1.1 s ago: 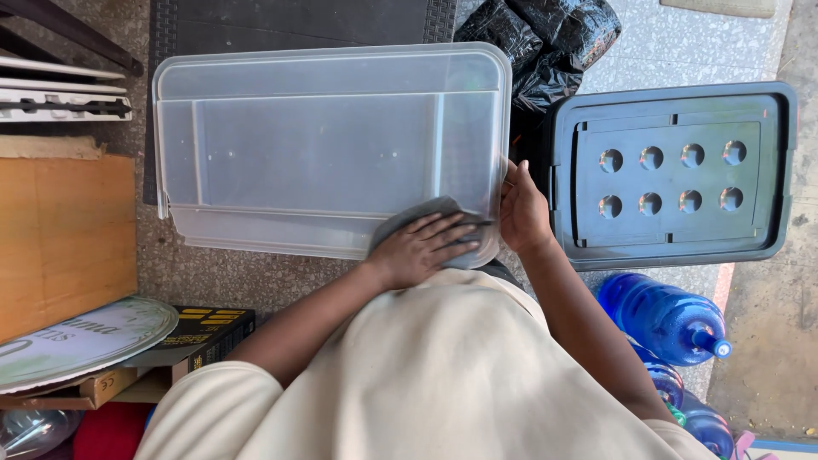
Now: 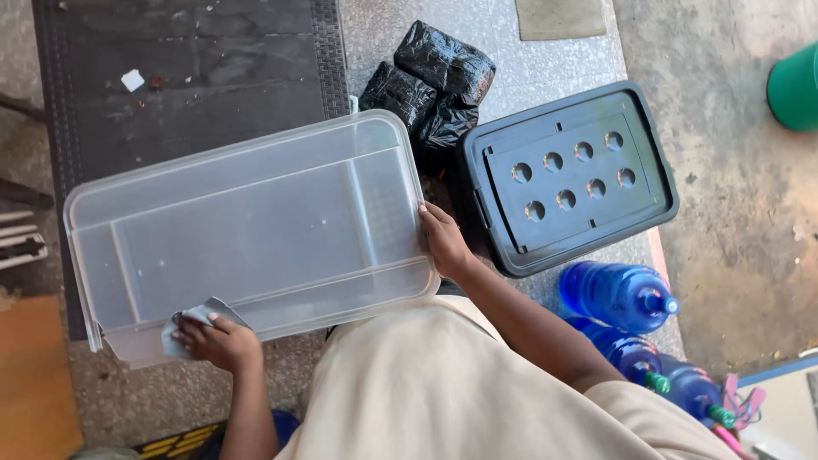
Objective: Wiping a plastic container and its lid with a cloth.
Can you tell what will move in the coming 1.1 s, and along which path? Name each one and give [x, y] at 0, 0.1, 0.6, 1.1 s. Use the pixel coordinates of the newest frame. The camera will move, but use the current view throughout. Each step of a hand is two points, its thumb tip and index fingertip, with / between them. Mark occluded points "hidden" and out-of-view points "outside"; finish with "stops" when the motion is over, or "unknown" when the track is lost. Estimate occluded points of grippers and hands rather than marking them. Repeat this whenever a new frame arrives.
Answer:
clear plastic container lid: [253, 236] [255, 233] [264, 242] [283, 238]
gray-blue wiping cloth: [202, 327] [198, 305] [304, 209] [239, 240]
left hand: [217, 314]/[190, 315] [225, 288]/[202, 288] [336, 207]/[332, 178] [254, 230]/[250, 221]

